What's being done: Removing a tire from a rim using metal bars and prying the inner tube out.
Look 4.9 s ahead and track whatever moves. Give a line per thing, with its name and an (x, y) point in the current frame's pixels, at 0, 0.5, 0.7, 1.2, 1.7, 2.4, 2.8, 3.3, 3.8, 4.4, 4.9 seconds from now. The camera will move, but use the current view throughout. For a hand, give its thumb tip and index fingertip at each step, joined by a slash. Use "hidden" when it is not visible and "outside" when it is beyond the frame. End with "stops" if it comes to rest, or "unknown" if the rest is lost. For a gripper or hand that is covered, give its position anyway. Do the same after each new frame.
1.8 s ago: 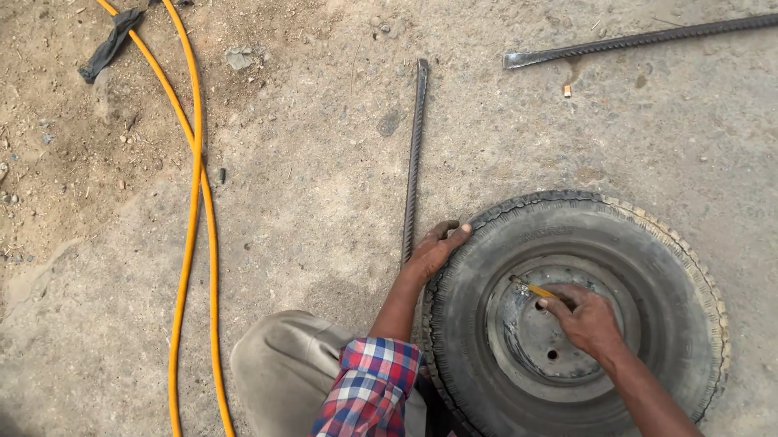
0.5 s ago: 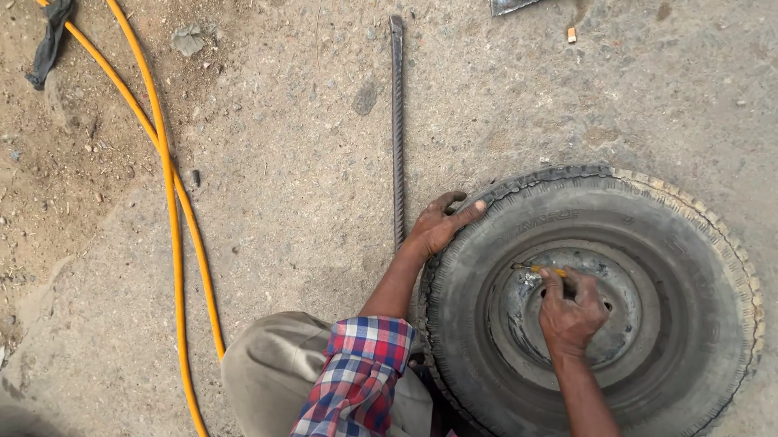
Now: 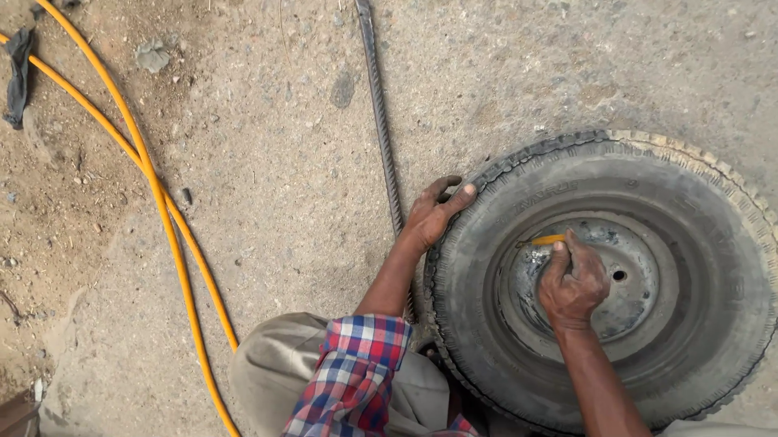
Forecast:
worn black tire on steel rim: (598, 282) (605, 285) (597, 285) (596, 291) (596, 301) (592, 297) (592, 296) (594, 289) (574, 282) (587, 250) (584, 262)
small yellow-handled valve tool: (547, 240) (547, 236) (541, 236) (543, 239) (539, 246) (530, 239) (566, 230) outside hidden hidden hidden
left hand: (474, 191)/(456, 184) (465, 208)/(448, 196) (457, 208)/(445, 198) (526, 246)/(479, 173) (516, 244)/(472, 181) (514, 248)/(471, 174) (510, 249)/(468, 176) (611, 309)/(618, 257) (629, 293)/(628, 253) (618, 286)/(630, 249) (619, 292)/(632, 255)
right hand: (560, 243)/(570, 233) (550, 248)/(567, 230) (543, 247)/(564, 228) (535, 254)/(559, 236) (532, 251)/(556, 232) (541, 232)/(547, 235) (603, 224)/(604, 219) outside (766, 309)/(709, 301) outside/(768, 232) outside/(761, 222)

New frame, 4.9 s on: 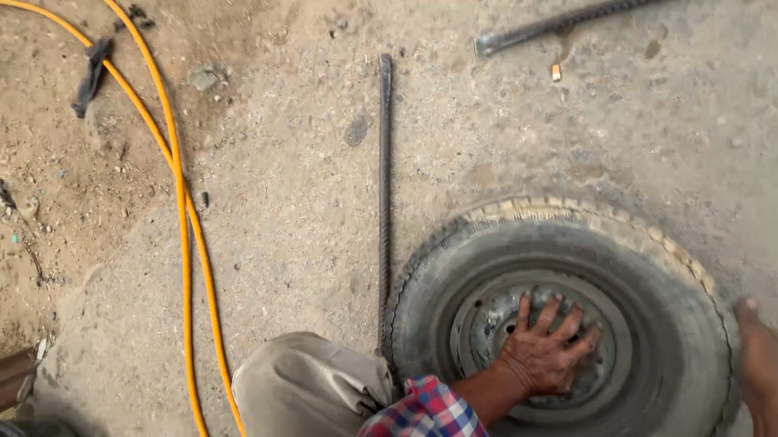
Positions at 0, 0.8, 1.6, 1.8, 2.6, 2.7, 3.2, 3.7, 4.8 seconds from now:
worn black tire on steel rim: (557, 334) (540, 342) (535, 332) (531, 332) (563, 348) (579, 339) (574, 301) (597, 309) (611, 290)
left hand: (583, 368)/(596, 331) (580, 356)/(593, 320) (568, 339)/(579, 306) (572, 343)/(582, 308) (442, 226)/(443, 233) (445, 227)/(447, 235) (431, 219)/(429, 225) (397, 234)/(382, 213) unknown
right hand: (750, 304)/(732, 321) (719, 355)/(694, 345) (696, 307)/(689, 289) (660, 336)/(729, 320) outside/(734, 363) outside/(758, 358) (745, 304)/outside (554, 349)/(593, 321) (529, 342)/(552, 338)

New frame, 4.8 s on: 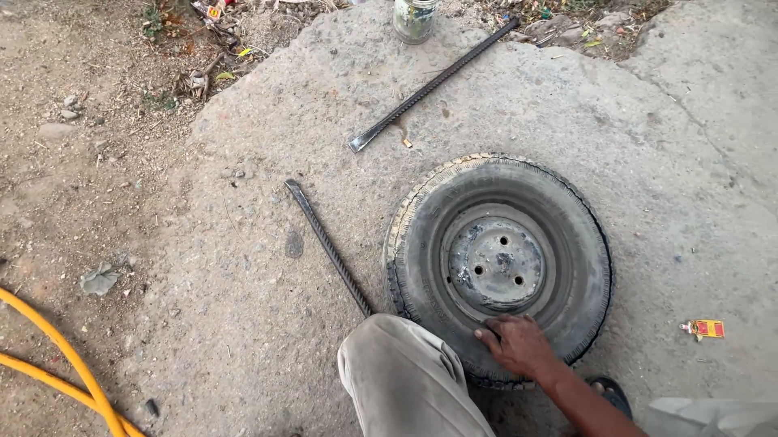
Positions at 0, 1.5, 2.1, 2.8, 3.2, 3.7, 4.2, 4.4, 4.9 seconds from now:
worn black tire on steel rim: (498, 265) (491, 257) (476, 270) (482, 272) (477, 259) (480, 257) (486, 267) (477, 262) (478, 269)
right hand: (479, 331)/(489, 322) (499, 154)/(509, 150) (498, 173)/(494, 201) (499, 169)/(501, 195) (498, 166)/(505, 193) (504, 159)/(513, 184) (488, 287)/(479, 259) (477, 288)/(475, 262) (465, 268)/(461, 260)

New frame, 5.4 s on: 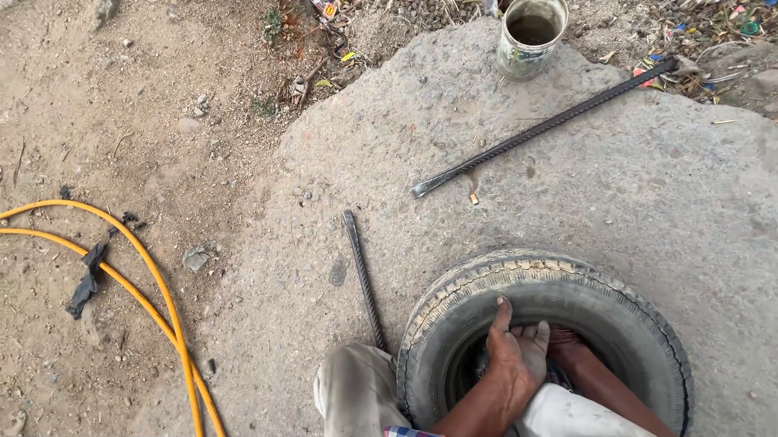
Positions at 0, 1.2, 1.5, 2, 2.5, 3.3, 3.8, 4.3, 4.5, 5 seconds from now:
gray rubber inner tube: hidden hidden hidden (541, 326) (556, 322) (552, 316) (558, 327) stops
left hand: (500, 296)/(518, 304) (505, 296)/(529, 302) (506, 292)/(523, 294) (535, 335)/(533, 308) (542, 319)/(543, 312) (540, 339)/(541, 333) (541, 349)/(541, 345) (548, 334)/(551, 327) (545, 339)/(552, 328) (545, 366)/(551, 357)
right hand: (531, 329)/(530, 309) (549, 337)/(552, 319) (550, 344)/(560, 328) (557, 334)/(557, 310) (565, 336)/(565, 314) (567, 347)/(566, 333) (582, 368)/(570, 335) (576, 348)/(575, 321) (573, 343)/(569, 316) (578, 370)/(583, 342)

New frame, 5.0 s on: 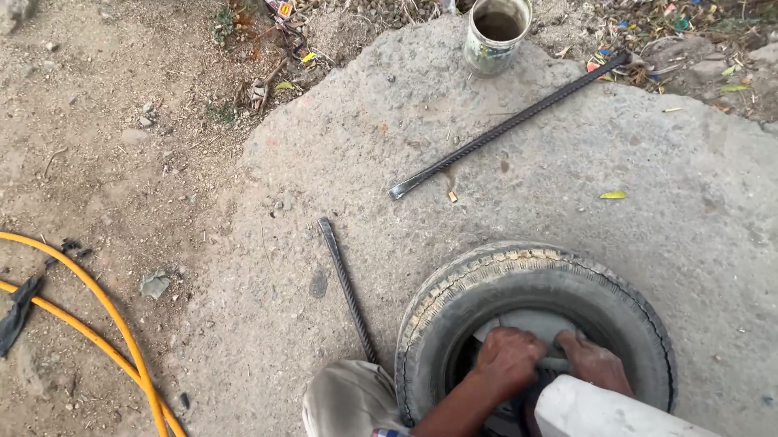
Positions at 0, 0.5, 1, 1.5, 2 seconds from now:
gray rubber inner tube: (540, 330) (539, 355) (534, 353) (534, 351) (541, 347)
left hand: (527, 374)/(533, 364) (528, 398)/(531, 382) (511, 399)/(526, 385) (552, 407)/(550, 391) (590, 396)/(582, 387)
right hand: (558, 373)/(560, 345) (565, 394)/(569, 367) (569, 400)/(572, 369) (581, 392)/(583, 365) (577, 393)/(589, 363)

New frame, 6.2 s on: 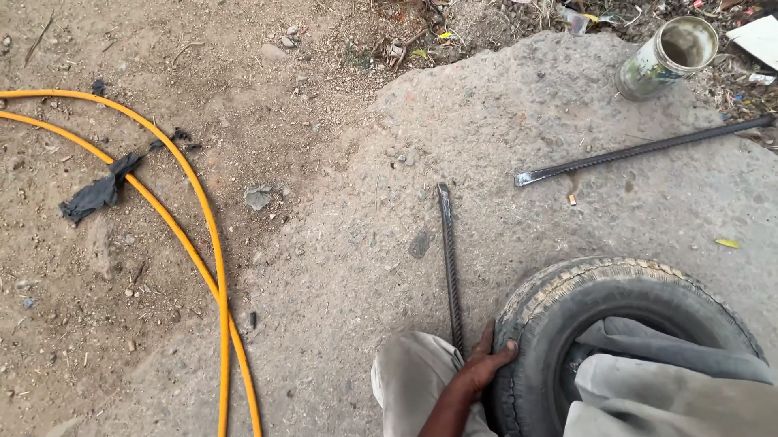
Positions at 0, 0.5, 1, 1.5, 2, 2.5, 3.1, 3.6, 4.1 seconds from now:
worn black tire on steel rim: (626, 358) (619, 372) (620, 390) (617, 392) (612, 391) (616, 389) (616, 388) (616, 386) (611, 392)
gray rubber inner tube: hidden (666, 353) (666, 353) (666, 356) (674, 346) (603, 372) (669, 370) (675, 382) (621, 414)
left hand: (515, 342)/(487, 321) (521, 353)/(482, 318) (540, 360)/(488, 295) (539, 358)/(488, 293) (542, 359)/(488, 294) (540, 355)/(485, 291) (496, 326)/(476, 317) (525, 363)/(492, 329) (530, 364)/(495, 332)

